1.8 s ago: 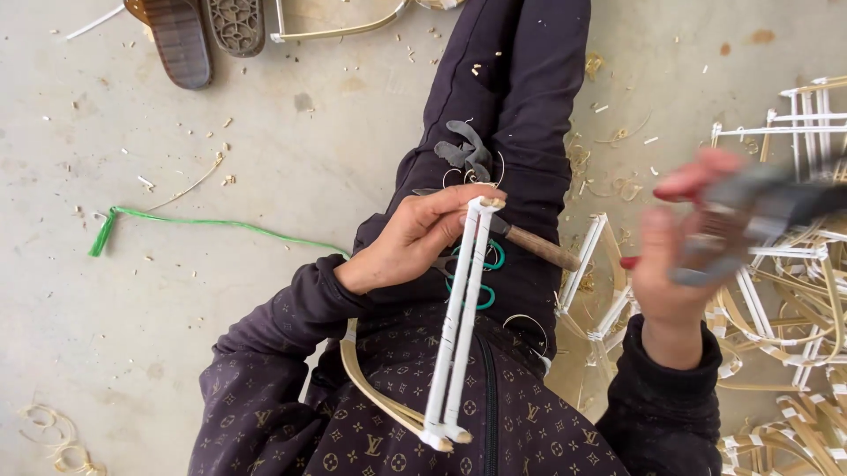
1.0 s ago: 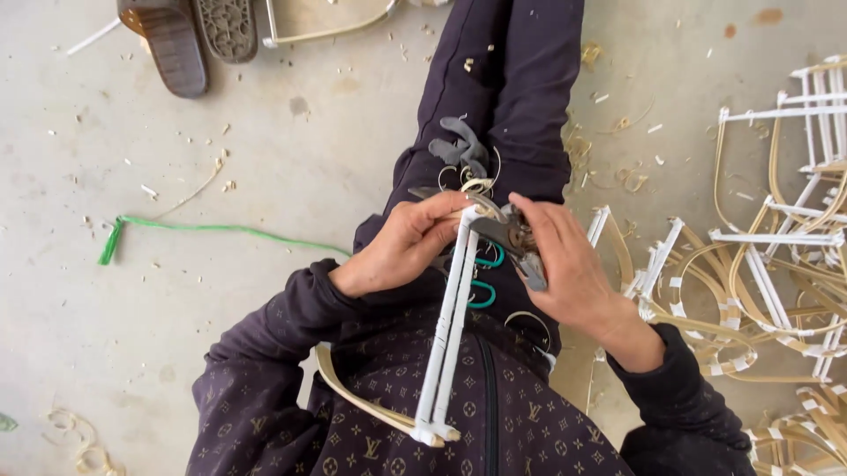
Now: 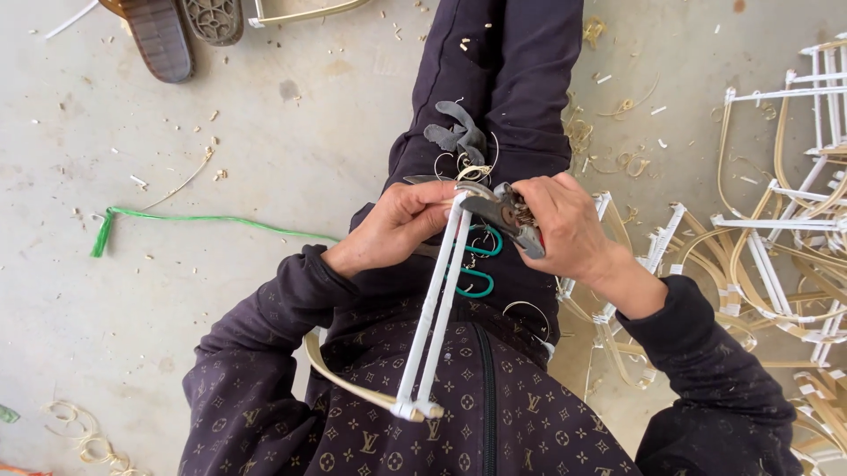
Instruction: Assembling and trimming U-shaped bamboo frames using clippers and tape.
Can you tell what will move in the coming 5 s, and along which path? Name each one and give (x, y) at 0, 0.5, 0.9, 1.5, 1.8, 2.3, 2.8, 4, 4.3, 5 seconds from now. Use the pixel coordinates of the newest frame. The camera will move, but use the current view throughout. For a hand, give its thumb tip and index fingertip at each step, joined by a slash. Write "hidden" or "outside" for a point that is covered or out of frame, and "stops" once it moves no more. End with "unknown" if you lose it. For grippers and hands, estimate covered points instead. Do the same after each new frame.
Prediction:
U-shaped bamboo frame with white crossbar: (421, 317) (433, 155) (475, 104) (576, 76) hidden hidden hidden hidden hidden hidden
U-shaped bamboo frame with white crossbar: (609, 231) (609, 231) (609, 231) (609, 231) (607, 272) (812, 254) (396, 230) (442, 215) (463, 292) (443, 329)
red-handled pruning shears: (510, 216) (534, 119) (508, 139) (508, 139) (508, 139) (508, 139) (501, 129) (568, 140) (538, 153) (521, 208)
left hand: (456, 209)/(479, 191) (363, 48)/(379, 17) (398, 143)/(364, 35) (497, 108)/(517, 90) (420, 14)/outside (570, 197)/(642, 130) (413, 128)/(427, 91) (371, 216)/(367, 132) (481, 197)/(491, 158) (466, 202)/(494, 183)
right hand: (517, 219)/(514, 191) (507, 172)/(553, 82) (526, 133)/(524, 101) (750, 170)/(732, 141) (573, 257)/(575, 260) (786, 319)/(742, 295) (493, 184)/(514, 106) (516, 178)/(528, 132) (477, 195)/(484, 172) (533, 224)/(526, 166)

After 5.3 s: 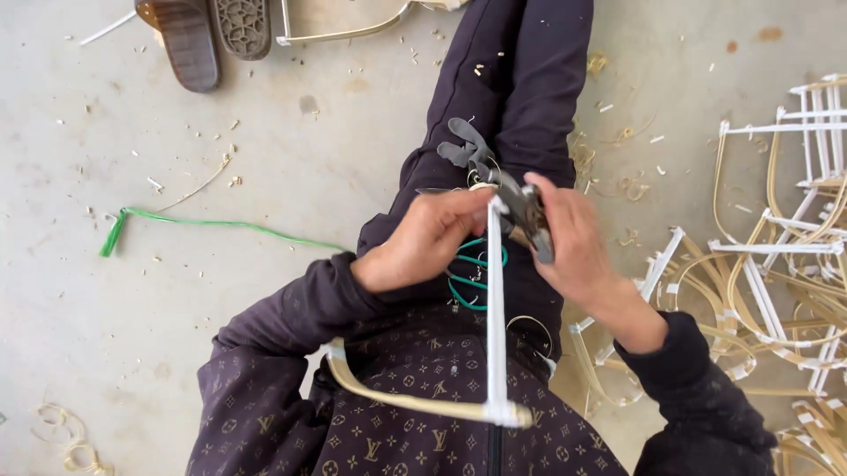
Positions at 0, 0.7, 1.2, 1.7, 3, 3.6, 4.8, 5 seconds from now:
U-shaped bamboo frame with white crossbar: (463, 324) (488, 137) (542, 119) outside hidden hidden hidden hidden
U-shaped bamboo frame with white crossbar: hidden hidden hidden (750, 293) (424, 197) (414, 298) (475, 302) (471, 290)
red-handled pruning shears: (527, 214) (510, 166) (510, 166) (510, 166) (510, 166) (508, 158) (533, 182) (545, 189)
left hand: (473, 204)/(503, 186) (405, 138)/(364, 47) (490, 178)/(503, 175) (411, 38)/(431, 4) (445, 139)/(454, 92) (433, 196)/(456, 183) (471, 212)/(488, 169) (495, 186)/(508, 163)
right hand: (532, 224)/(536, 177) (547, 177)/(540, 147) (601, 212)/(598, 187) (653, 292)/(664, 287) (467, 308)/(462, 268) (519, 201)/(524, 138) (480, 211)/(492, 167) (502, 221)/(510, 181)

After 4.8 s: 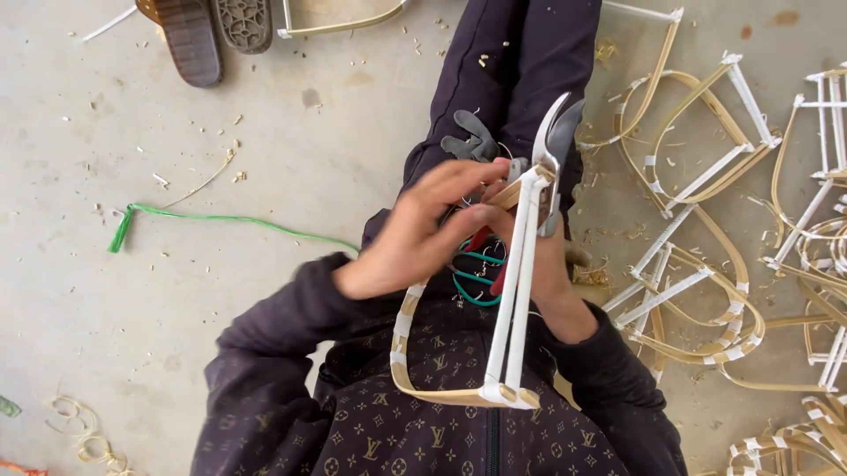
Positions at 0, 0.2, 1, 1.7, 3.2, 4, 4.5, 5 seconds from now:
U-shaped bamboo frame with white crossbar: (483, 304) (479, 291) (450, 336) (432, 312) (466, 169) (446, 181) (506, 278) (477, 323)
red-handled pruning shears: (545, 185) (557, 192) (603, 224) (519, 218) (520, 117) stops
wooden-handled knife: (572, 254) (572, 254) (572, 254) hidden (510, 218) (514, 264) (535, 296) (465, 305)
left hand: (482, 214)/(501, 171) (506, 188)/(521, 165) (478, 221)/(502, 209) (473, 218)/(497, 208) (452, 222)/(467, 193) (432, 235)/(438, 245) (447, 242)/(462, 245) (424, 281)/(438, 292)
right hand: (491, 212)/(504, 168) (512, 223)/(521, 183) (582, 227)/(605, 168) (515, 219)/(515, 197) (494, 212)/(496, 168) (523, 261)/(516, 241) (502, 246)/(498, 230) (458, 299)/(450, 276)

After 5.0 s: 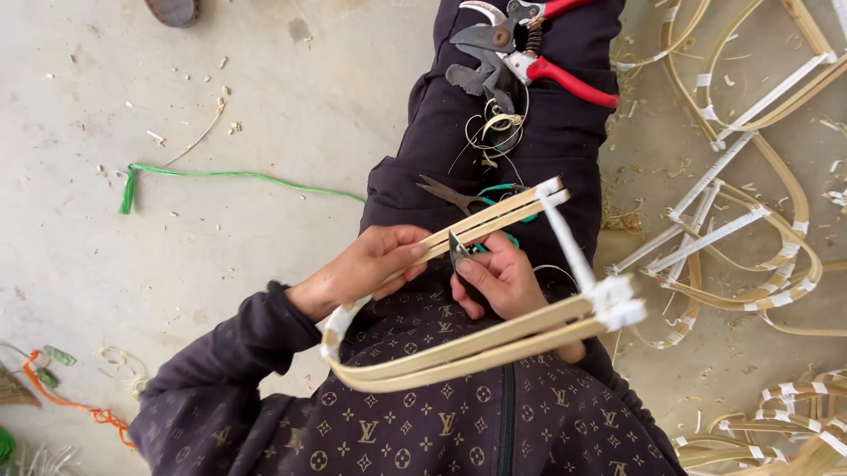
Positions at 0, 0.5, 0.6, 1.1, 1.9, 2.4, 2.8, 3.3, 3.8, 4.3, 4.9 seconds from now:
U-shaped bamboo frame with white crossbar: (483, 291) (521, 300) (533, 312) (486, 315) (502, 333) (448, 352) (475, 348) (459, 345) (441, 357) (433, 373) (503, 219)
wooden-handled knife: (470, 271) (469, 263) (469, 260) (478, 257) (469, 267) (496, 276) (471, 280) (477, 269) (496, 268) (499, 282) (537, 184)
left hand: (423, 247)/(441, 257) (440, 234)/(455, 242) (454, 239)/(469, 243) (406, 257)/(419, 272) (424, 256)/(438, 258) (381, 284)/(398, 289) (409, 271)/(427, 275) (387, 266)/(403, 273) (375, 278)/(391, 289) (370, 288)/(390, 294) (420, 207)/(439, 207)
right hand: (463, 264)/(454, 238) (469, 262)/(464, 223) (471, 261)/(469, 229) (481, 260)/(484, 217) (473, 267)/(471, 239) (496, 257)/(496, 239) (473, 275)/(471, 294) (481, 267)/(479, 267) (497, 258)/(489, 258) (502, 270)/(488, 257) (512, 187)/(540, 125)

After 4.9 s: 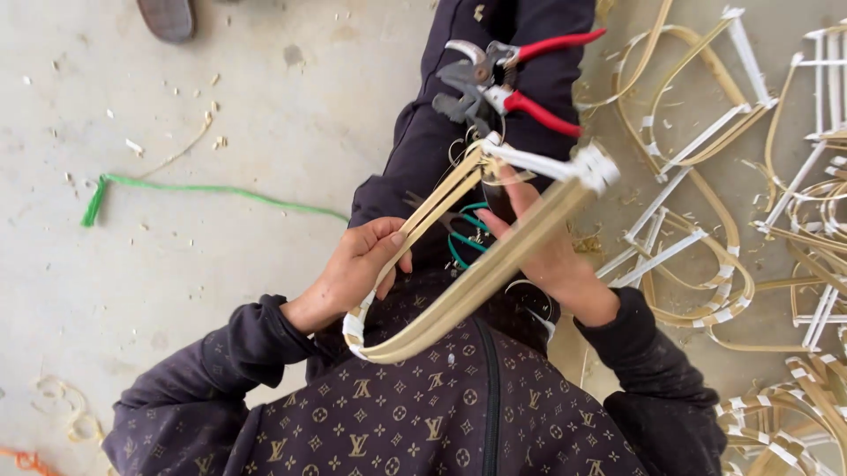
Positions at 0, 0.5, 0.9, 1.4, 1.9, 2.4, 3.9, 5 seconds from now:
U-shaped bamboo frame with white crossbar: (476, 245) (354, 103) outside (523, 185) (480, 123) (542, 213) (579, 303) (568, 299)
wooden-handled knife: (506, 212) (573, 86) (525, 249) (557, 180) (493, 232) (439, 263) (437, 279) (433, 284)
left hand: (399, 234)/(416, 234) (414, 186)/(435, 187) (369, 88)/(351, 44) (363, 143)/(412, 169) (414, 180)/(438, 160) (424, 192)/(452, 190) (415, 227)/(440, 231) (397, 233)/(423, 232)
right hand: (483, 215)/(506, 160) (545, 88)/(583, 17) (486, 197)/(478, 149) (552, 112)/(506, 102) (477, 233)/(472, 202) (442, 259)/(446, 210) (441, 276)/(436, 231) (440, 272)/(435, 230)

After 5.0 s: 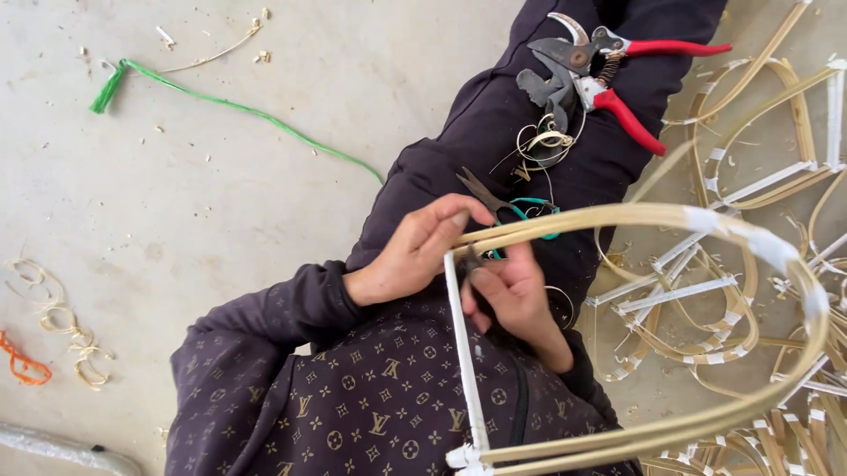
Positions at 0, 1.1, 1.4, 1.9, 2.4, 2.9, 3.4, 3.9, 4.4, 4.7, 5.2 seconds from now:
U-shaped bamboo frame with white crossbar: (629, 337) (561, 344) (565, 344) (507, 349) (509, 335) (503, 337) (503, 277) (514, 114) (539, 196) (531, 226) (508, 264)
wooden-handled knife: (476, 275) (507, 273) (492, 276) (500, 271) (513, 269) (521, 281) (527, 241) (620, 294) (577, 272) (582, 267) (594, 271)
left hand: (461, 214)/(486, 220) (431, 237)/(451, 244) (466, 248)/(475, 262) (409, 265)/(418, 284) (409, 249)/(426, 265) (405, 254)/(418, 274) (425, 240)/(444, 240) (428, 167)/(447, 179) (443, 197)/(467, 190) (442, 209)/(465, 200) (419, 210)/(442, 199)
right hand: (488, 266)/(494, 220) (506, 262)/(496, 248) (496, 265)/(496, 238) (514, 254)/(505, 246) (517, 257)/(533, 205) (527, 253)/(519, 228) (506, 243)/(545, 195) (663, 175)/(700, 139) (571, 180)/(563, 160) (556, 177)/(569, 129) (556, 184)/(543, 158)

